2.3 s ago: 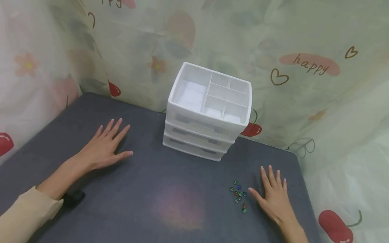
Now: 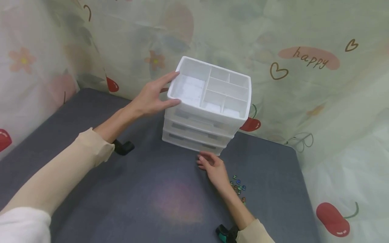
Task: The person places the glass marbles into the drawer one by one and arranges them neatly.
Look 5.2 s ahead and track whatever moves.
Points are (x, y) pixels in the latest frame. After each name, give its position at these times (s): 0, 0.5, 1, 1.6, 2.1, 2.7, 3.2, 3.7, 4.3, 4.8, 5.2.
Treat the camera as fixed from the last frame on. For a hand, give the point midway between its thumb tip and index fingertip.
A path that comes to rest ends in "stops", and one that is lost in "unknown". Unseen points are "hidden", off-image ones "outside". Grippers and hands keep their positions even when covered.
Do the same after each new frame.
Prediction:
clear plastic drawer: (191, 144) (191, 144) (191, 143) (191, 143) (191, 146) (191, 149) (190, 152) (189, 155) (188, 158) stops
right hand: (200, 154) (195, 148) (193, 145) (193, 144) (192, 147) (192, 151) (191, 155) (189, 159) (189, 167) (187, 171) (187, 171)

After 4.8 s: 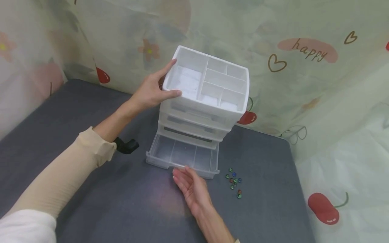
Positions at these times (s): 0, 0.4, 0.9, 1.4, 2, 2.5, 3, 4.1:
right hand: (184, 166) (184, 166) (184, 171) (196, 176) (218, 177) (232, 179) (239, 184) (234, 194)

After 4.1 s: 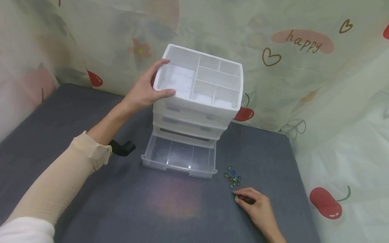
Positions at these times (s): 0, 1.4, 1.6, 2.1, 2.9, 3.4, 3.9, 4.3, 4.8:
green glass marble: (236, 196) (230, 176) (227, 172) (214, 158) (196, 142) (187, 138) (177, 141) (175, 141) (174, 142)
right hand: (233, 193) (228, 175) (226, 171) (214, 158) (198, 143) (189, 138) (180, 141) (178, 142) (177, 144)

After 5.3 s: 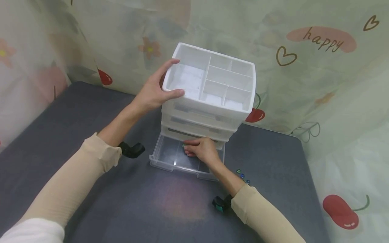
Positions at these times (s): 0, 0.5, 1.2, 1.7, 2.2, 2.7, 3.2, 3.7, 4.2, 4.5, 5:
green glass marble: (184, 146) (180, 165) stops
right hand: (185, 144) (188, 145) (200, 143) (213, 145) (229, 149) (241, 157) (251, 165) (252, 172) (249, 176) stops

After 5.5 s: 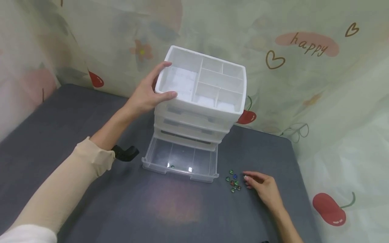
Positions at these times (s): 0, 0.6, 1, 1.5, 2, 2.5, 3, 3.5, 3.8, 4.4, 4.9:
blue glass marble: (245, 175) (242, 168) (235, 162) (220, 150) (203, 146) (188, 144) (179, 143) (169, 147) (169, 146) (168, 146) (163, 161)
right hand: (243, 173) (240, 166) (234, 161) (219, 151) (204, 147) (190, 144) (179, 143) (172, 147) stops

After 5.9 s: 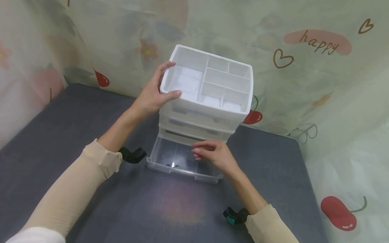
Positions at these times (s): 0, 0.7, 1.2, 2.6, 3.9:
right hand: (195, 148) (218, 151) (230, 158) (245, 179) (242, 184)

